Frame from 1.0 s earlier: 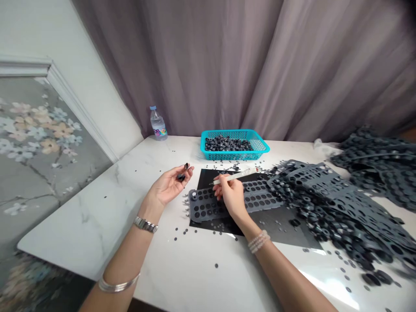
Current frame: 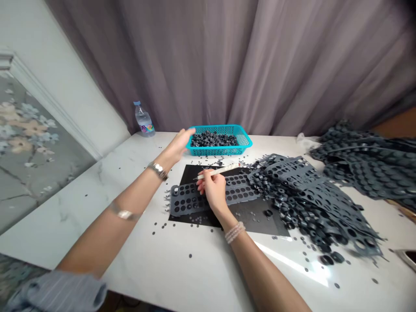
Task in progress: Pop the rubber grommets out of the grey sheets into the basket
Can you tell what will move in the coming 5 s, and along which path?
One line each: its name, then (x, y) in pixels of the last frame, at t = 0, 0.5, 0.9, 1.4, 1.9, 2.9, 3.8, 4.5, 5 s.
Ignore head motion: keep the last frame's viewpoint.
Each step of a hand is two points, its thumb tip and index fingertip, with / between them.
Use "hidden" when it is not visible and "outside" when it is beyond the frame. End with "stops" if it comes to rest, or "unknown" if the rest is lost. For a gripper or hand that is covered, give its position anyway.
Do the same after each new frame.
white pen-shaped tool: (220, 171) (211, 172) (201, 174) (201, 175) (200, 176) (267, 168) (284, 259) (253, 198) (401, 186)
grey perforated rubber sheet: (214, 195) (214, 195) (214, 195) (214, 195) (214, 195) (214, 195) (222, 191) (225, 182) (320, 151)
single black rubber grommet: hidden hidden hidden (181, 192) (167, 177) (175, 174) hidden hidden hidden
left hand: (195, 130)/(194, 128) (179, 193)/(187, 191) (177, 196)/(186, 195) (177, 192)/(184, 199) (166, 177)/(168, 175) (172, 179)/(173, 170) (204, 198)/(203, 184) (206, 176)/(216, 170) (286, 125)/(287, 120)
right hand: (204, 169)/(199, 174) (198, 176)/(195, 182) (186, 181)/(183, 189) (186, 182)/(183, 190) (186, 181)/(183, 189) (235, 167)/(229, 174) (261, 219)/(271, 234) (245, 181)/(250, 184) (362, 157)/(373, 162)

